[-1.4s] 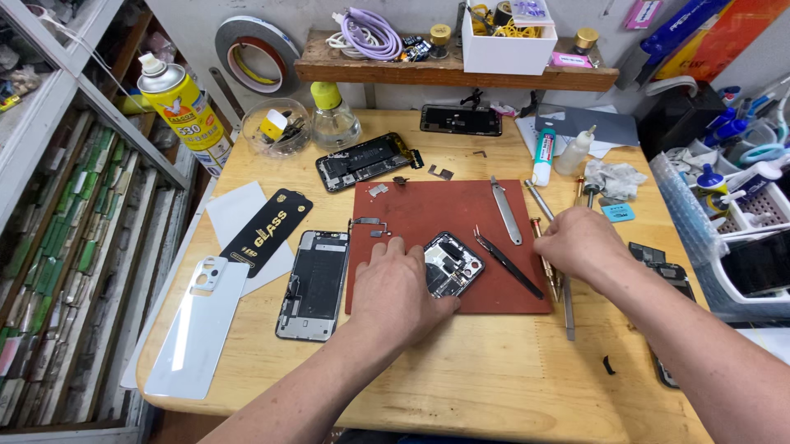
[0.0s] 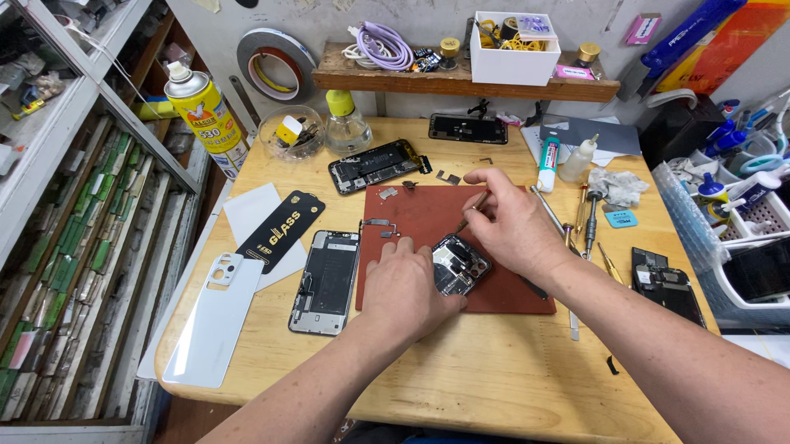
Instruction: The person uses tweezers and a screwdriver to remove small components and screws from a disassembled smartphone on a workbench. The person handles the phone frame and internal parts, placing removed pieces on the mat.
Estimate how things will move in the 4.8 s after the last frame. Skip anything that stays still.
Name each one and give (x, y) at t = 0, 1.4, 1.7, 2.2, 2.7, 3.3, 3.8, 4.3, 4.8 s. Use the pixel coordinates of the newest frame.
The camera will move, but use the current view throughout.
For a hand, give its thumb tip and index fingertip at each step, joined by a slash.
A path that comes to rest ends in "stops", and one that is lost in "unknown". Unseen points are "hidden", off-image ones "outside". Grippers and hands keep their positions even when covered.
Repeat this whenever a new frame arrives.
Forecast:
rose-gold screwdriver with red cap: (470, 215) hidden hidden hidden (488, 190) (482, 182) (487, 184) (496, 185) (500, 186)
left hand: (458, 305)/(424, 270) (458, 306)/(422, 267) (456, 306)/(420, 268) (458, 306)/(422, 270) (441, 250)/(416, 222) (433, 207)/(437, 198) (441, 214)/(441, 210) (434, 205)/(443, 198) (433, 200)/(433, 200)
right hand: (468, 211)/(471, 183) (450, 224)/(427, 212) (433, 217)/(423, 213) (445, 214)/(437, 199) (483, 191)/(479, 175) (485, 176)/(488, 164) (487, 180)/(491, 171) (501, 179)/(506, 171) (503, 182)/(507, 169)

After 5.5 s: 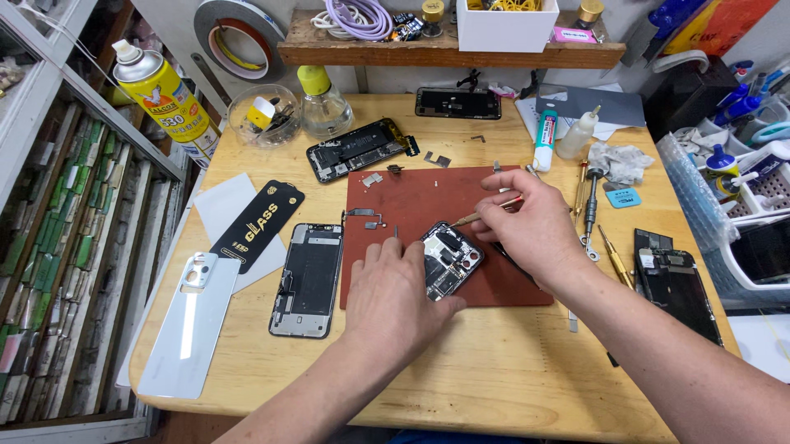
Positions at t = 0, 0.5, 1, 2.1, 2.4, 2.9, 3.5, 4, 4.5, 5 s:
rose-gold screwdriver with red cap: (481, 213) (487, 221) (482, 211) (573, 232) stops
black curved tweezers: (511, 260) (511, 260) (511, 260) (499, 240) (473, 234) (477, 246) (467, 249) stops
left hand: (454, 308)/(417, 261) (442, 312)/(415, 263) (446, 304)/(438, 254) (438, 300)/(436, 255) (438, 301)/(434, 262) stops
right hand: (482, 206)/(481, 187) (484, 214)/(486, 201) (483, 205)/(487, 196) (492, 244)/(502, 238) (466, 239)/(463, 228) (469, 246)/(461, 235) stops

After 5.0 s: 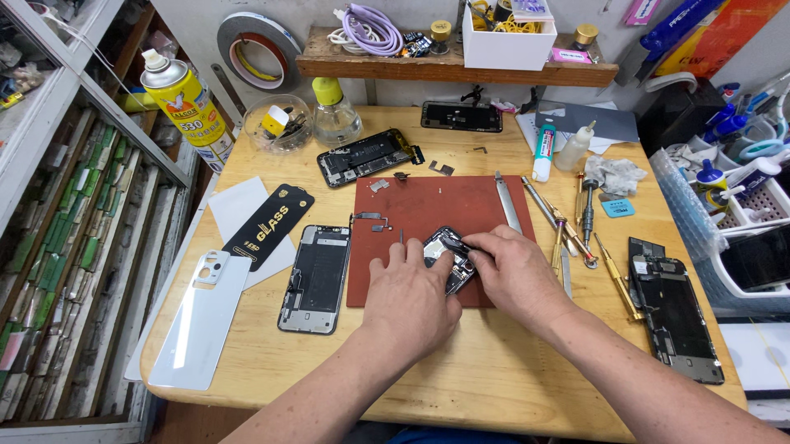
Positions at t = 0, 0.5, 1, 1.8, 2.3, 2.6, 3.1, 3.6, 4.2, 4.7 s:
left hand: (444, 301)/(438, 267) (445, 303)/(438, 269) (443, 304)/(437, 265) (448, 306)/(436, 257) (448, 304)/(437, 257) (447, 305)/(437, 259) (449, 303)/(430, 251) stops

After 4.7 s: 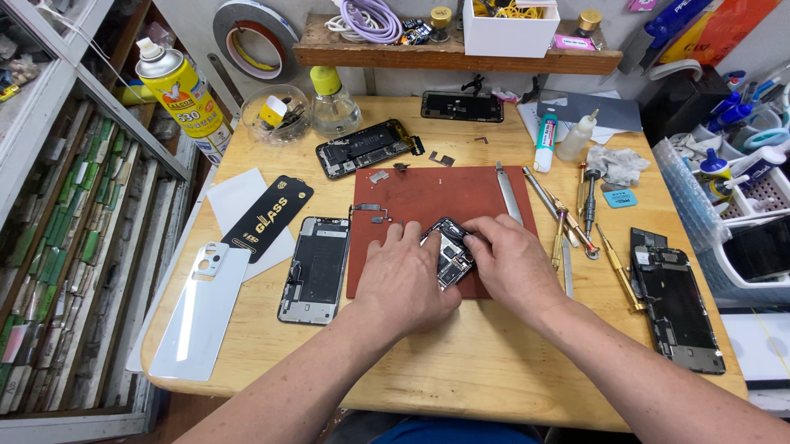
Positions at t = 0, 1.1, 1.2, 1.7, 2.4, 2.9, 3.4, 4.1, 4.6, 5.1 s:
black curved tweezers: (473, 236) (471, 245) (468, 245) (485, 243) (486, 245) (489, 248) (495, 244) (501, 247) (490, 250) (500, 247)
left hand: (448, 293)/(428, 246) (446, 292)/(419, 248) (452, 291)/(421, 249) (445, 292)/(421, 244) (444, 294)/(420, 240) (448, 295)/(425, 250) (454, 258)/(436, 246) (450, 247)/(445, 255) (465, 278)/(423, 242) (446, 269)/(418, 236)
right hand: (468, 241)/(468, 231) (467, 254)/(472, 241) (466, 256)/(471, 241) (481, 246)/(481, 237) (483, 248)/(483, 244) (478, 252)/(473, 247) (500, 246)/(499, 250) (483, 245)/(484, 256) (471, 254)/(470, 252) (482, 248)/(486, 247)

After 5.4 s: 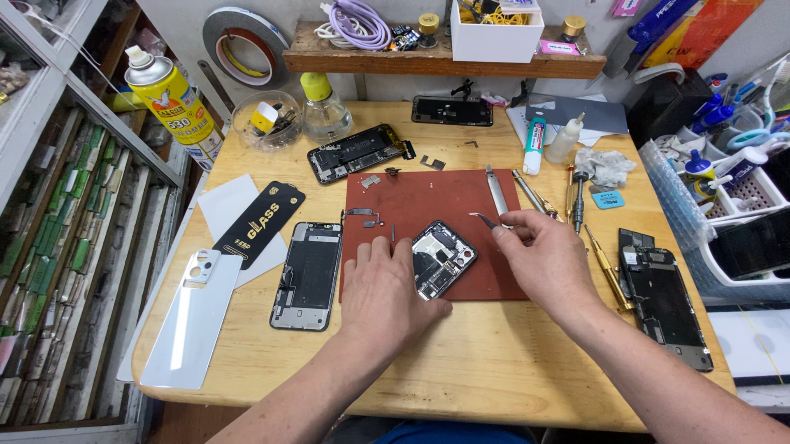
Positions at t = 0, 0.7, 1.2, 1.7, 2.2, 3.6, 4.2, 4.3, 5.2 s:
open smartphone frame: (426, 271) (423, 266) (431, 269) (423, 258) stops
black curved tweezers: (500, 227) (502, 232) (486, 231) (491, 227) (499, 249) (499, 249) hidden hidden hidden
gold screwdriver with purple cap: hidden hidden hidden hidden (558, 251) (543, 209) (466, 233) stops
left hand: (442, 311)/(403, 255) (431, 299)/(401, 264) (448, 312)/(410, 258) (441, 274)/(413, 248) (441, 271)/(411, 248) (438, 279)/(406, 243) stops
right hand: (497, 233)/(502, 225) (497, 241)/(507, 236) (479, 238)/(480, 228) (487, 232)/(489, 223) (546, 206)/(548, 200) (545, 204)/(548, 198) (473, 224)/(471, 216) stops

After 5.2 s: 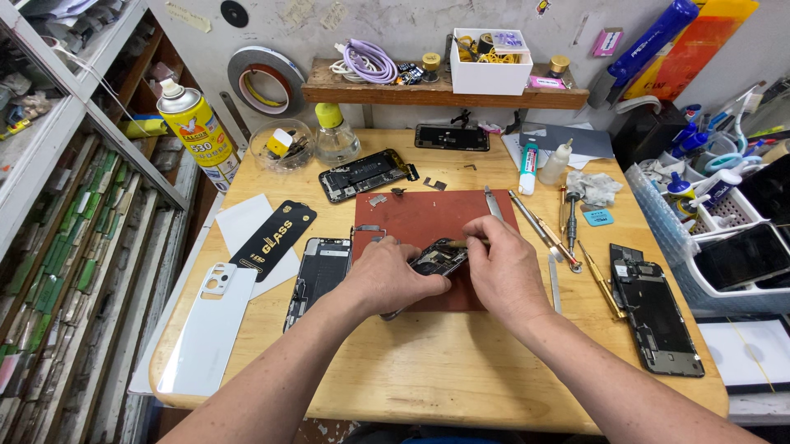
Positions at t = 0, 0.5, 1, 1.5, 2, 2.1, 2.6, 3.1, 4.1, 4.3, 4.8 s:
gold screwdriver with purple cap: (467, 243) (469, 243) (452, 248) (451, 248) (456, 248) (454, 247) (455, 248) (459, 245) (469, 241) (472, 241) (477, 241)
left hand: (446, 290)/(417, 261) (446, 288)/(416, 260) (445, 289)/(420, 268) (444, 283)/(417, 279) (444, 283)/(419, 275) (444, 284)/(415, 278) (444, 285)/(417, 278) (443, 285)/(418, 278) (449, 297)/(416, 266) (450, 304)/(412, 265) (447, 312)/(412, 268)
right hand: (473, 237)/(471, 232) (473, 238)/(473, 232) (459, 243)/(469, 240) (456, 245)/(458, 226) (460, 237)/(464, 223) (463, 240)/(462, 220) (463, 240)/(461, 223) (463, 239)/(464, 225) (478, 234)/(476, 224) stops

